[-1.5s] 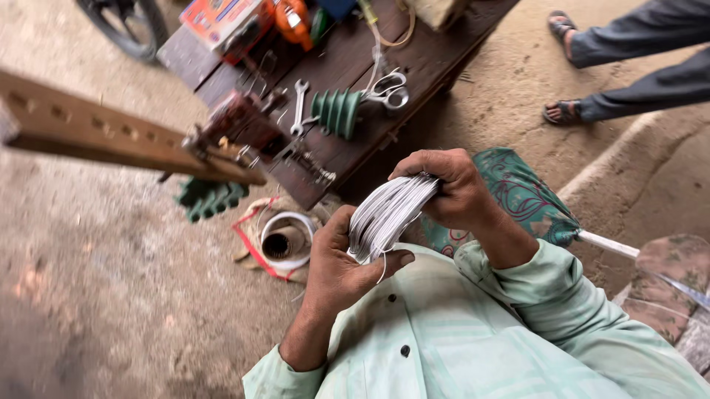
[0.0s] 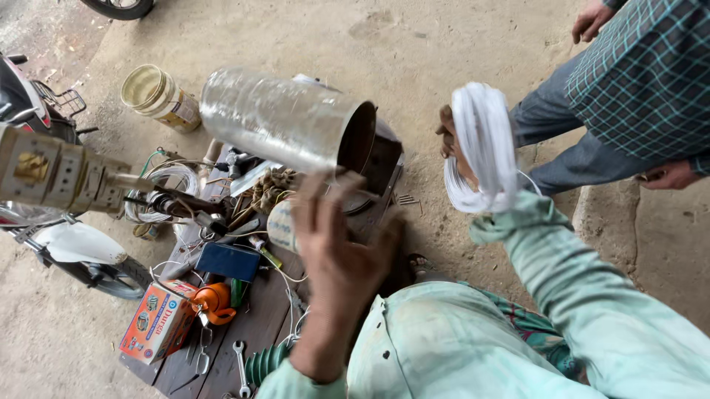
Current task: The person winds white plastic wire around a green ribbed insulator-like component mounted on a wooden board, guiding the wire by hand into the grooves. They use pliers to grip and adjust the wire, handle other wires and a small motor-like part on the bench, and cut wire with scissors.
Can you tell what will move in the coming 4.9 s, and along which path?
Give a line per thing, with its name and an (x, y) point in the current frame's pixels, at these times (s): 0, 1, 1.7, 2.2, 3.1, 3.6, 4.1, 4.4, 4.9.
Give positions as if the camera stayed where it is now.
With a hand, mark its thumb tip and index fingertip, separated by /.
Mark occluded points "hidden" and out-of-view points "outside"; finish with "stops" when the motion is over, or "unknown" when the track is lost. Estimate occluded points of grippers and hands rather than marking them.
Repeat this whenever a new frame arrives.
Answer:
white wire coil: (481, 147) (393, 159) (404, 173) (388, 163) (383, 145) (380, 143) (376, 139) (380, 138) hidden
left hand: (402, 213)/(358, 179) (333, 155)/(308, 119) (355, 148)/(355, 151) (359, 152)/(376, 158) (347, 149)/(368, 151) (356, 142)/(367, 145) (348, 132)/(363, 134) (353, 115)/(383, 111) (322, 179)/(315, 139)
right hand: (457, 127)/(451, 131) (377, 137)/(381, 148) (401, 150)/(400, 159) (370, 150)/(366, 145) (395, 174)/(387, 171) (383, 173)/(384, 169) (383, 171)/(379, 156) (387, 173)/(374, 134) (429, 125)/(427, 97)

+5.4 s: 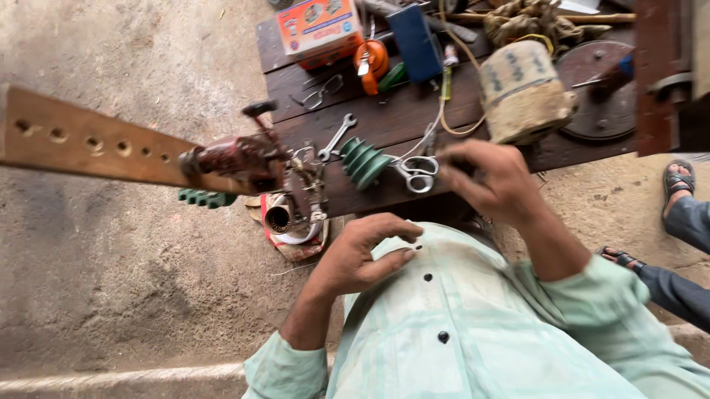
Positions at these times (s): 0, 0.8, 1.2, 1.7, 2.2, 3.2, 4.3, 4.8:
green ribbed stepped cone: (364, 163) (366, 164) (366, 150) (291, 204) (68, 228) (91, 149) (130, 139) (136, 136)
wooden board with holes: (111, 146) (111, 146) (111, 146) (111, 146) (111, 146) (111, 146) (161, 130) (165, 114)
green stepped half form: (206, 197) (206, 197) (206, 197) (206, 197) (206, 197) (206, 197) hidden (182, 185)
small metal washer: hidden hidden (318, 172) hidden hidden hidden (165, 128) (187, 128)
left hand: (407, 254)/(415, 233) (295, 279)/(301, 259) (335, 259)/(341, 228) (307, 279)/(320, 220) (81, 299)/(92, 231) (120, 189)/(112, 150) (212, 168)/(193, 143) (211, 162)/(201, 138)
right hand: (446, 174)/(448, 158) (381, 176)/(381, 184) (405, 161)/(404, 170) (383, 245)/(375, 238) (279, 193)/(288, 183) (353, 179)/(358, 167) (174, 123)/(175, 114) (156, 135)/(147, 114)

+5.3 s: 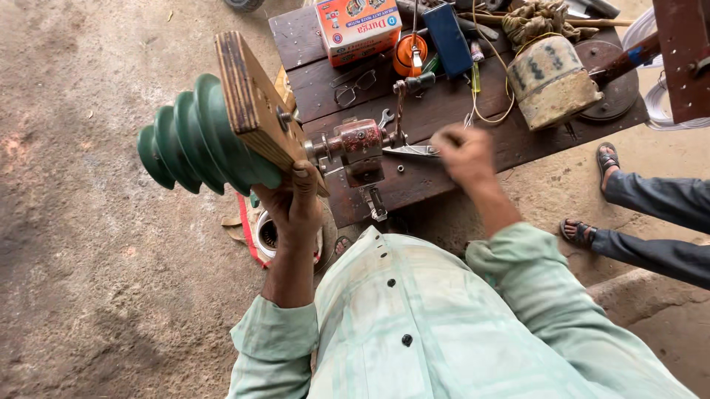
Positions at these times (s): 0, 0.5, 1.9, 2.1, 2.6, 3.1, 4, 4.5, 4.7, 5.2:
green ribbed stepped cone: (200, 139) (200, 141) (216, 138) (216, 138) (208, 139) (196, 142) (153, 166) (156, 155) (161, 151) (167, 153)
wooden board with holes: (266, 113) (265, 114) (269, 110) (269, 108) (261, 108) (247, 109) (243, 132) (232, 141) (238, 134) (243, 132)
green stepped half form: hidden hidden (254, 199) (250, 197) (242, 199) (235, 200) (312, 192) (308, 185) (310, 181) (307, 175)
steel scissors: (422, 151) (422, 151) (422, 151) hidden hidden hidden (427, 151) (434, 133) (445, 127) (445, 127)
small steel nut: (401, 168) hidden (293, 117) (288, 114) (280, 116) (268, 118) (225, 143) (204, 166) (202, 171) (208, 175)
left hand: (306, 167)/(276, 155) (306, 165)/(293, 160) (308, 163)/(298, 152) (307, 160)/(298, 149) (301, 162)/(289, 148) (292, 169)/(270, 134) (268, 164)/(211, 125) (253, 166)/(190, 142) (254, 167)/(210, 135) (256, 164)/(215, 135)
right hand: (432, 137)/(433, 133) (400, 152)/(405, 151) (290, 102)/(327, 115) (292, 84)/(295, 88) (299, 131)/(279, 110) (271, 141)/(267, 111) (422, 158)/(432, 154) (417, 147)/(419, 142) (374, 140)/(369, 137) (359, 133)/(360, 130)

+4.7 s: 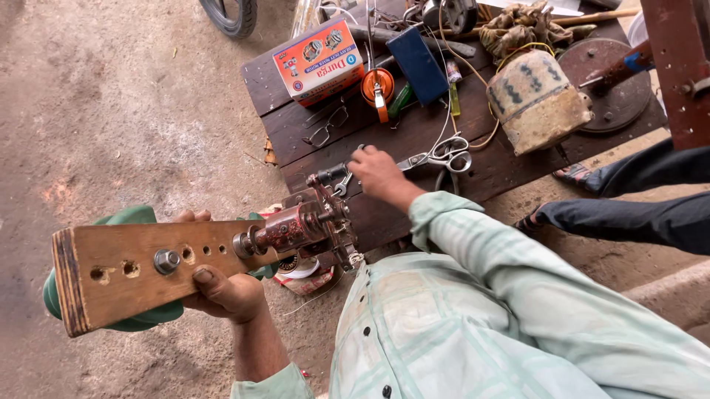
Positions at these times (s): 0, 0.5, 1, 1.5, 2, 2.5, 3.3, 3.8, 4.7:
green ribbed stepped cone: (105, 272) (110, 274) (126, 264) (155, 234) (164, 225) (172, 227) (171, 231) (176, 229) (164, 234)
wooden board with holes: (158, 266) (163, 269) (195, 232) (206, 195) (211, 188) (219, 192) (220, 194) (225, 191) (210, 198)
green stepped half form: (264, 266) (259, 263) (231, 272) (204, 281) (206, 277) (200, 282) (196, 285) (198, 282) (180, 289)
steel open-ended wrench: (347, 177) (348, 178) (348, 180) (349, 183) (195, 308) (120, 170) (201, 292) (139, 332) (270, 125)
small steel nut: (165, 262) (170, 263) (209, 228) (230, 202) hidden hidden hidden hidden hidden
left hand: (198, 271)/(165, 231) (198, 271)/(170, 231) (235, 247)/(200, 218) (258, 236)/(240, 223) (264, 232)/(255, 219) (262, 239)/(246, 228) (264, 250)/(250, 229) (265, 251)/(248, 222) (246, 244)/(226, 230)
right hand: (362, 174)/(356, 171) (347, 166)/(348, 163) (379, 154)/(391, 150) (402, 215)/(401, 200) (229, 337)/(216, 343) (132, 189)/(111, 162) (245, 316)/(219, 300) (177, 348)/(135, 367) (266, 25)/(260, 25)

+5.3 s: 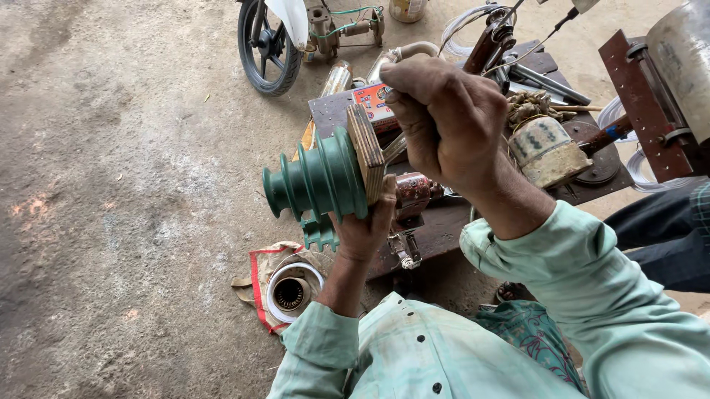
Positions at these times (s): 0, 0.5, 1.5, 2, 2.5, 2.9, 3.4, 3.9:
green ribbed stepped cone: (315, 180) (314, 177) (322, 175) (337, 157) (319, 177) (285, 192) (300, 189) (359, 164)
wooden board with holes: (366, 152) (367, 153) (374, 142) (402, 126) (366, 150) (323, 178) (307, 195) (318, 196)
green stepped half form: (319, 233) (321, 237) (322, 224) (333, 222) (321, 232) (328, 240) (338, 251) (322, 255)
steel open-ended wrench: (396, 146) (373, 104) (383, 245) (468, 162) (505, 126) (514, 212) (508, 169) (508, 169)
small steel nut: hidden hidden hidden hidden hidden (341, 177) (328, 187) (372, 172)
left hand: (390, 188)/(384, 178) (387, 185)/(380, 183) (387, 185)/(380, 173) (405, 183)/(391, 169) (389, 197)/(383, 192) (362, 202)/(328, 180) (362, 227)/(319, 212) (530, 24)/(532, 14)
right hand: (388, 84)/(391, 70) (337, 27)/(329, 36) (397, 123)/(395, 107) unknown

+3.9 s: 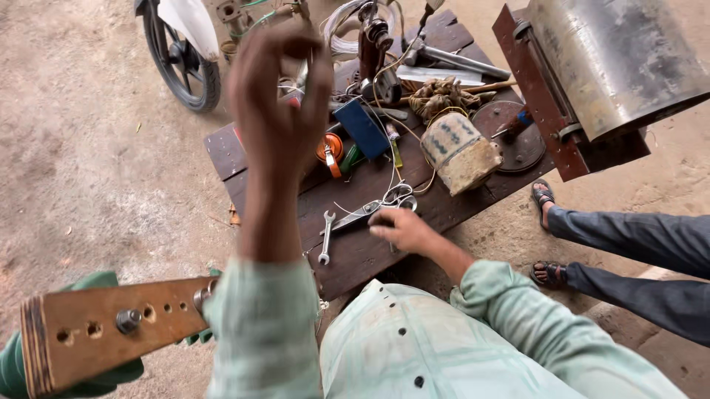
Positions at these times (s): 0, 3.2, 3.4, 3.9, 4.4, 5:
worn beige cylindrical motor: (459, 153) (459, 153) (459, 153) (459, 153) (434, 168) (442, 175)
twisted beige electrical cord: hidden (366, 278) (379, 307) (404, 251) (424, 237) (426, 264)
left hand: (313, 74)/(307, 64) (166, 274)/(170, 196) (220, 216)/(231, 153) (393, 152)/(406, 154) (421, 192)/(417, 186) (435, 126)/(426, 115)
right hand: (376, 232)/(375, 224) (490, 255)/(496, 239) (527, 268)/(538, 256) (485, 152)/(490, 144) (458, 173)/(464, 171) (454, 186)/(457, 197)

